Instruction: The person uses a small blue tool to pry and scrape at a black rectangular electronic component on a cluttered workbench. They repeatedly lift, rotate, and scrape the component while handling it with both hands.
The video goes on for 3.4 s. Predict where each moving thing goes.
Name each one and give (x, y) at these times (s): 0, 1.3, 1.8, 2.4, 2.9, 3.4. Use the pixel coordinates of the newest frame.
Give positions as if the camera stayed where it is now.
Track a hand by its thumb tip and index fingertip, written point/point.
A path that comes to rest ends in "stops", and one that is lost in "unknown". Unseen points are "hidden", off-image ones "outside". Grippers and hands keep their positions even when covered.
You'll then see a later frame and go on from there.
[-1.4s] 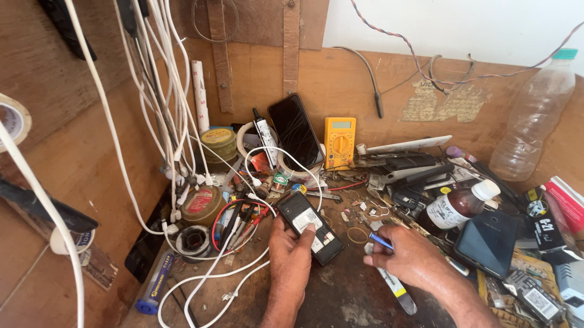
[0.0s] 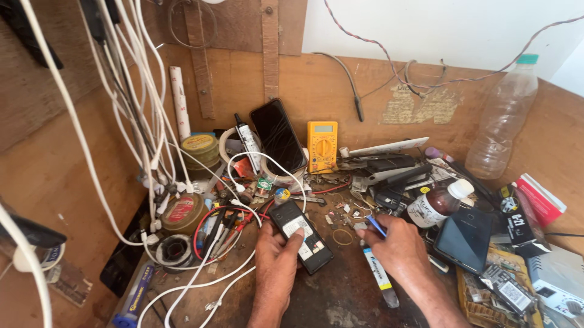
black phone with white label: (300, 237) (302, 237) (301, 238) (268, 233) (237, 227) (235, 254)
small blue pry tool: (377, 227) (364, 228) (364, 228) (362, 224) (362, 225) (373, 242)
left hand: (299, 232)/(289, 217) (303, 232)/(298, 217) (300, 232)/(295, 215) (288, 242)/(251, 218) (262, 238)/(218, 219) (339, 278)/(301, 220)
right hand: (359, 235)/(372, 233) (376, 231)/(375, 220) (372, 228)/(377, 222) (373, 226)/(375, 223) (368, 229)/(375, 231) (415, 231)/(407, 213)

